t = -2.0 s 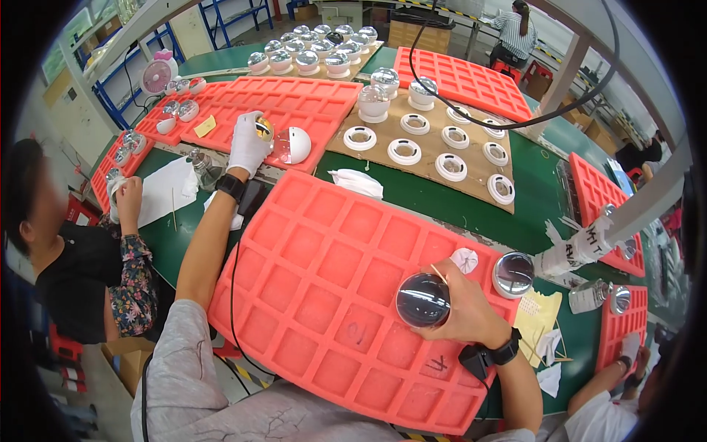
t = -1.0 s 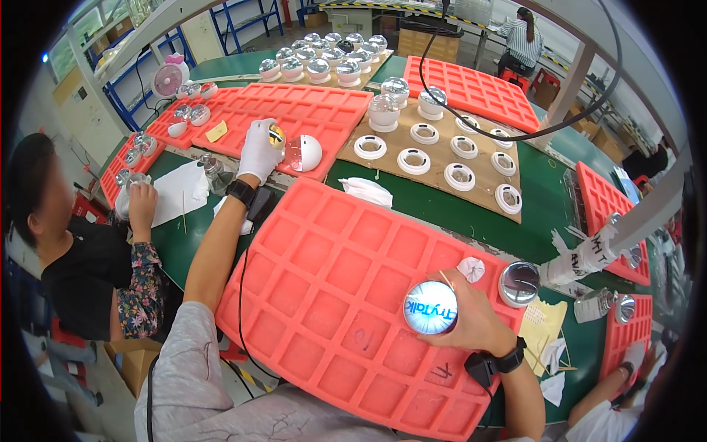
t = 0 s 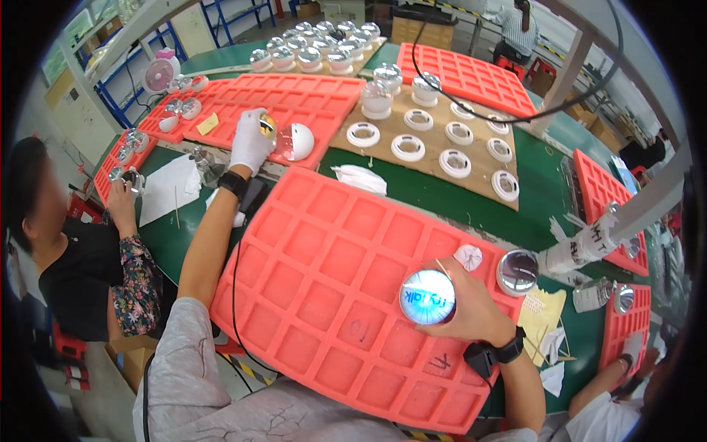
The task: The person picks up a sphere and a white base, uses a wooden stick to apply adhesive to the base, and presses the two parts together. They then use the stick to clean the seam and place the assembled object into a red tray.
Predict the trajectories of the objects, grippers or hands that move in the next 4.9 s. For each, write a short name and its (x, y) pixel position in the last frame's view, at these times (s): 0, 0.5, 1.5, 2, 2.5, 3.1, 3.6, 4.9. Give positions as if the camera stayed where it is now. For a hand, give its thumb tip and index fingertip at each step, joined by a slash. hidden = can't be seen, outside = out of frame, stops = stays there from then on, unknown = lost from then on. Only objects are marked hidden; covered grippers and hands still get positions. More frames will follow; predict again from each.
white sphere with dark glass display dome: (428, 297) (426, 296) hidden hidden hidden hidden hidden (459, 286)
right hand: (420, 329)/(429, 262) (418, 327)/(422, 267) (475, 409)/(488, 343) (533, 401)/(527, 359) (514, 387)/(509, 346) (510, 378)/(510, 334) (516, 372)/(522, 329) (454, 270)/(452, 251)

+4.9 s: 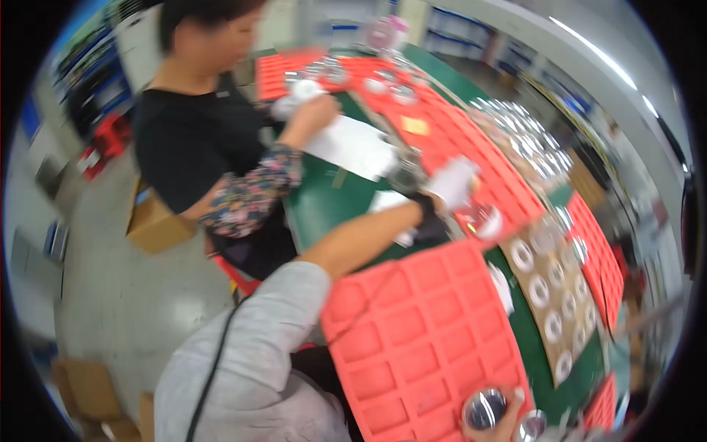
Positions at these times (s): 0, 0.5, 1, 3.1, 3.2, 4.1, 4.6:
white sphere with dark glass display dome: (485, 409) (472, 409) stops
white sphere with dark glass display dome: (471, 182) (463, 182) (464, 178) (497, 208) (497, 208) (470, 187) (462, 181)
left hand: (462, 197)/(468, 178) (459, 192)/(469, 168) (455, 177)/(468, 161) (507, 392)/(515, 385) (510, 388)/(518, 379) (473, 166)/(466, 141) (460, 198)/(470, 169)
right hand: (498, 398)/(498, 383) (446, 423)/(489, 390) (450, 417)/(489, 382) (445, 424)/(493, 382) (445, 428)/(492, 385) (460, 429)/(493, 386) (459, 431)/(494, 388)

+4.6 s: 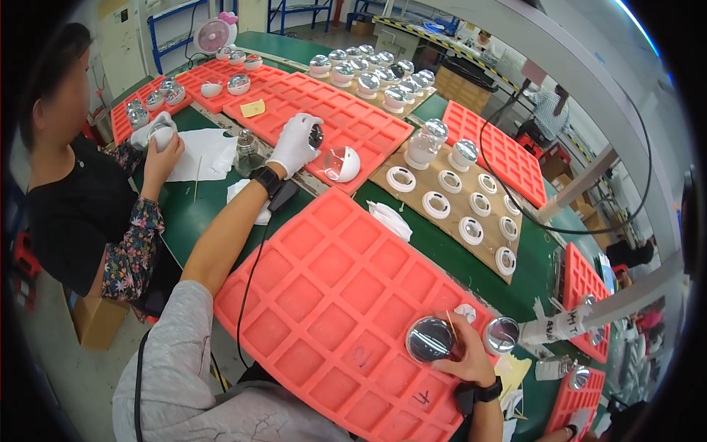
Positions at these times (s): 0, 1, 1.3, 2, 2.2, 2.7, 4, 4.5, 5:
thin wooden stick: (452, 327) (464, 306) (471, 298) (498, 314) (515, 335) (506, 308) (489, 316) stops
left hand: (318, 152)/(316, 121) (419, 279)/(442, 260) (405, 354)/(443, 347) (414, 364)/(449, 337) (409, 367)/(448, 341) (418, 365)/(441, 339) (434, 351)/(440, 331) stops
right hand: (428, 370)/(438, 314) (457, 316)/(447, 300) (465, 305)/(451, 299) (503, 302)/(487, 292) (540, 320)/(520, 320) (538, 291)/(515, 306) (520, 298)/(484, 323) (517, 299)/(483, 328) (522, 293)/(496, 321)

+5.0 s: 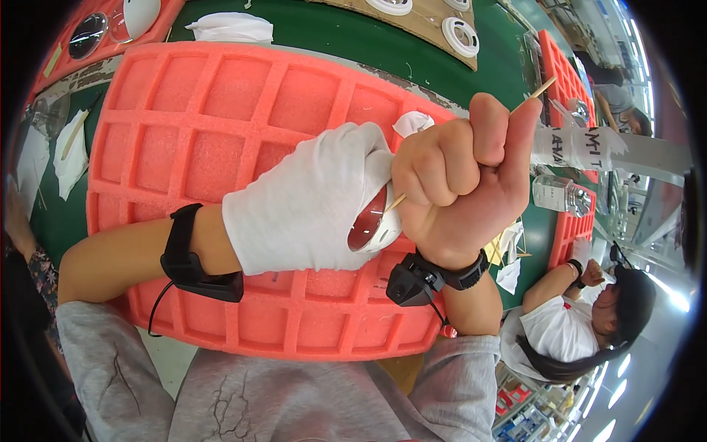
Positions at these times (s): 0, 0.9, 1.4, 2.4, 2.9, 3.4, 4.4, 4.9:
white sphere with dark glass display dome: (373, 221) (369, 226) stops
thin wooden stick: (471, 145) (471, 166) (470, 149) (459, 139) (459, 142) (457, 143) (468, 154) (465, 148)
left hand: (379, 215)/(376, 181) (379, 216)/(378, 180) (374, 214)/(377, 180) (377, 228)/(375, 189) (369, 244)/(384, 195) (377, 234)/(380, 193) (383, 234)/(378, 197) (379, 221)/(368, 180)
right hand: (532, 101)/(491, 161) (553, 126)/(487, 187) (542, 104)/(481, 169) (533, 92)/(450, 180) (530, 102)/(450, 195) (520, 102)/(461, 187) (537, 109)/(466, 193) (533, 98)/(472, 177)

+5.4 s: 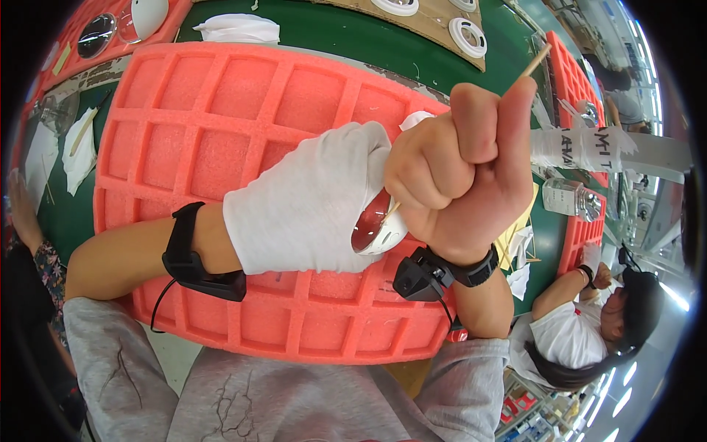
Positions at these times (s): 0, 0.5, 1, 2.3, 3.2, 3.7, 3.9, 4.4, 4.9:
right hand: (529, 77)/(486, 155) (545, 100)/(481, 183) (536, 80)/(488, 152) (539, 80)/(490, 153) (534, 77)/(494, 147) (544, 83)/(494, 155) (548, 86)/(493, 161) (549, 89)/(494, 164) (549, 83)/(495, 161)

